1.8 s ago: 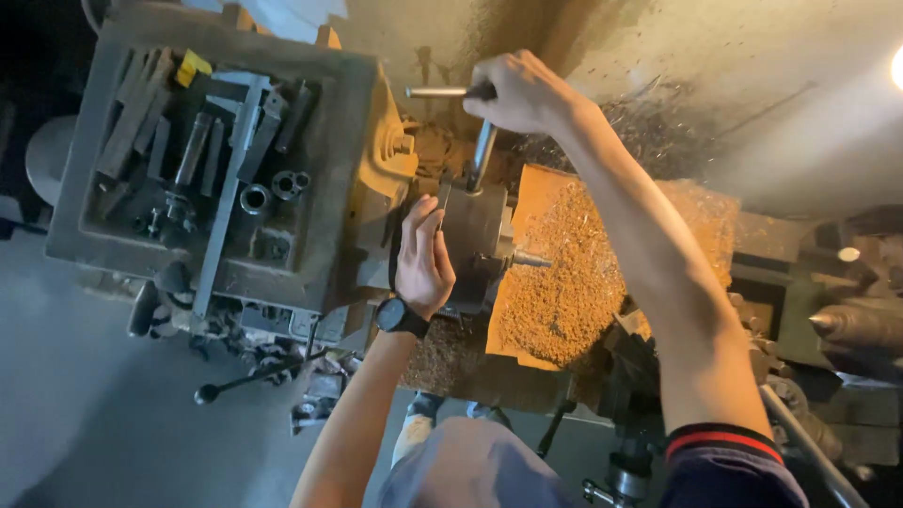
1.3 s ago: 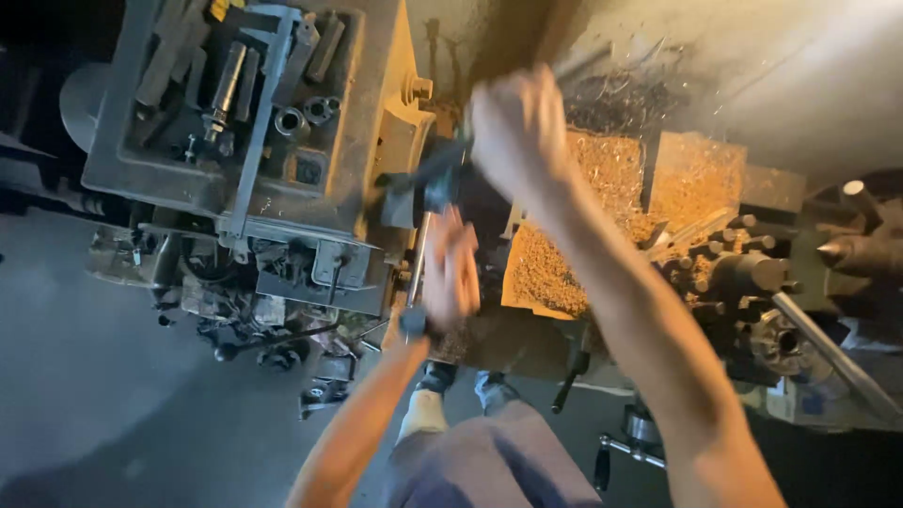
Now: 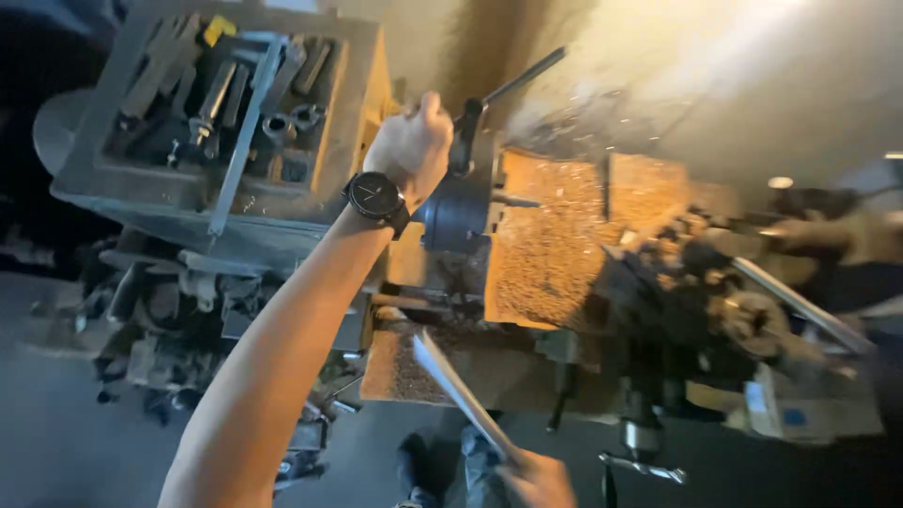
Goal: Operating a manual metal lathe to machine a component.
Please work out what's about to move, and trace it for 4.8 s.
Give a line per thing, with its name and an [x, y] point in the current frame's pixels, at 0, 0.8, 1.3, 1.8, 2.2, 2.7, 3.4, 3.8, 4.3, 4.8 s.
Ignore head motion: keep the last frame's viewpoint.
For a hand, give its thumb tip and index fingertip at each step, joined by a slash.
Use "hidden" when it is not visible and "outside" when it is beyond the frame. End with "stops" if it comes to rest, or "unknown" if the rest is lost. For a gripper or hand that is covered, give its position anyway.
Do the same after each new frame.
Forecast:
T-handle chuck key: [470, 113] [458, 136] [466, 143] [480, 88] [469, 101] [461, 133] [364, 434] [382, 417] [434, 346] [453, 328]
long steel pipe: [468, 401] [667, 116] [593, 61] [640, 79] [642, 110] [711, 373] [435, 322] [445, 303] stops
left hand: [438, 137]/[438, 136] [426, 164]/[424, 161] [433, 164]/[432, 163] [426, 158]/[419, 151] [426, 133]/[411, 132] [472, 186]/[445, 80] [378, 434]/[369, 429] [395, 422]/[390, 431] [452, 349]/[440, 343] [363, 338]/[340, 339]
right hand: [504, 465]/[513, 458] [768, 143]/[778, 149] [649, 7]/[672, 16] [682, 69]/[715, 80] [681, 140]/[708, 151] [834, 449]/[864, 439] [426, 370]/[431, 383] [431, 375]/[436, 364] [528, 437]/[524, 435] [512, 360]/[504, 356]

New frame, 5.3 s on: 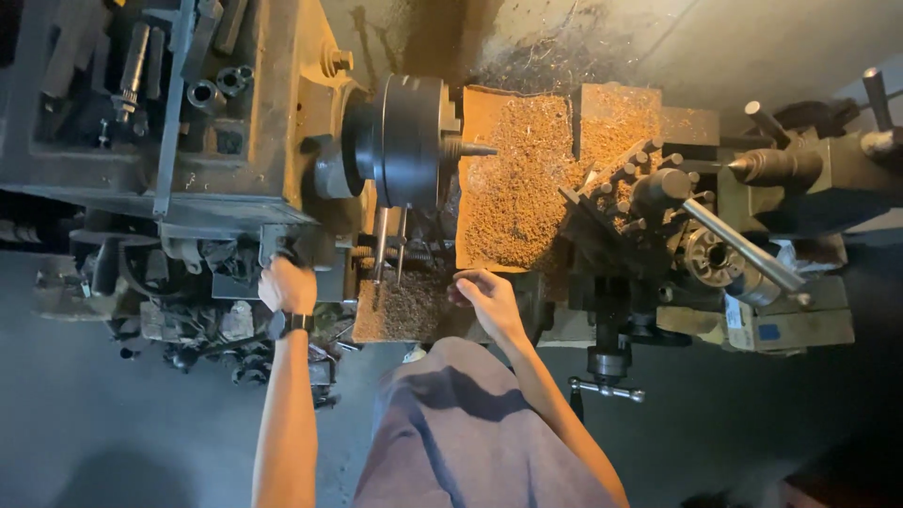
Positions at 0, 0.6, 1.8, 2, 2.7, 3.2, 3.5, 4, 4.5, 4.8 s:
round lathe chuck: [412, 143] [412, 143] [412, 143] [412, 143] [412, 143] [412, 143] [437, 142] stops
round slotted metal workpiece: [713, 255] [713, 255] [715, 250] [779, 287] [546, 264] [512, 158] [508, 149] [506, 152] hidden hidden
short black switch lever: [279, 257] hidden hidden hidden [315, 277] stops
left hand: [304, 261]/[287, 263] [337, 277]/[327, 257] [646, 365]/[647, 343] [604, 350]/[600, 323] [543, 320]/[529, 223] [479, 202]/[475, 166] [507, 190]/[515, 116] [494, 192]/[512, 117] [504, 155]/[500, 124] [516, 155]/[508, 131]
right hand: [462, 283]/[455, 280] [474, 296]/[469, 292] [652, 267]/[712, 217] [710, 298]/[759, 264] [560, 285]/[544, 245] [513, 169]/[504, 160] [492, 170]/[489, 164] [501, 178]/[503, 155] [534, 166]/[536, 154] [318, 139]/[315, 94]

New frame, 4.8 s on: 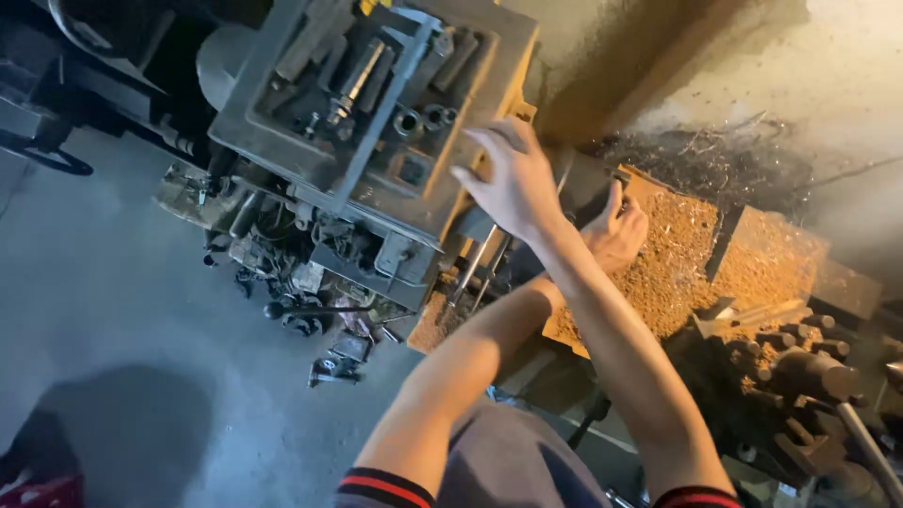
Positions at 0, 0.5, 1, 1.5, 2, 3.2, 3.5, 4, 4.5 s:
steel spacer sleeve: [408, 123] [435, 138] [617, 299] [616, 274] [610, 250] hidden hidden hidden hidden
steel spacer sleeve: [435, 117] [435, 117] [435, 117] [435, 117] [435, 117] [435, 117] [435, 117] [514, 163] [604, 214]
left hand: [629, 244]/[632, 218] [628, 252]/[634, 228] [574, 276]/[620, 223] [579, 278]/[628, 218] [580, 278]/[627, 217] [611, 252]/[613, 230] [609, 248]/[613, 223] [608, 251]/[613, 225] [593, 268]/[615, 236]
right hand: [462, 172]/[478, 131] [427, 160]/[441, 130] [620, 300]/[624, 289] [612, 275]/[621, 268] [606, 257]/[614, 242] [646, 208]/[641, 201] [431, 139]/[442, 109] [412, 136]/[434, 120] [602, 213]/[605, 187]

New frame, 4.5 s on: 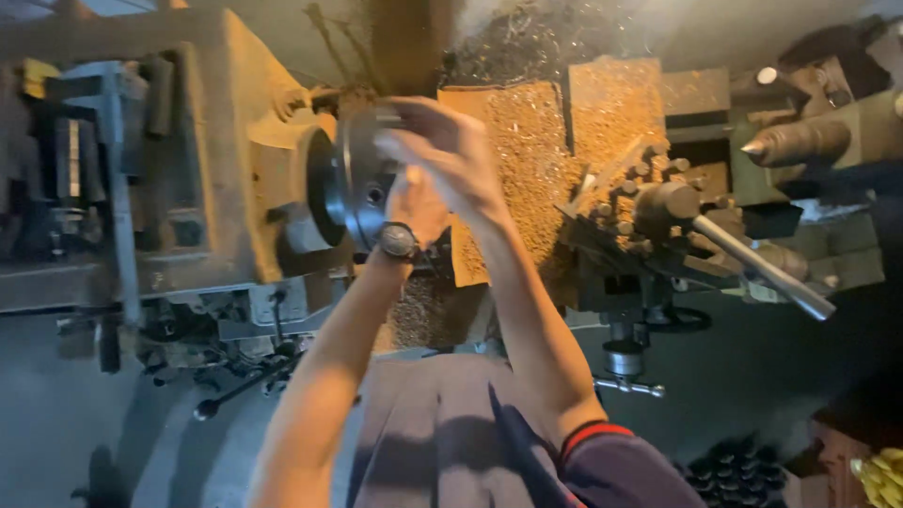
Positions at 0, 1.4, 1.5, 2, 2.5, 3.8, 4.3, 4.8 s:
steel spacer sleeve: [388, 141] [474, 167] stops
small steel nut: hidden [494, 181] [496, 173] [485, 164] stops
left hand: [451, 189]/[451, 147] [449, 210]/[451, 132] stops
right hand: [388, 140]/[380, 110] [505, 177]/[496, 170] [506, 174]/[499, 163] [484, 171]/[485, 152] [481, 173]/[482, 156] [487, 156]/[484, 147] [486, 156]/[484, 153] [477, 172]/[473, 155]

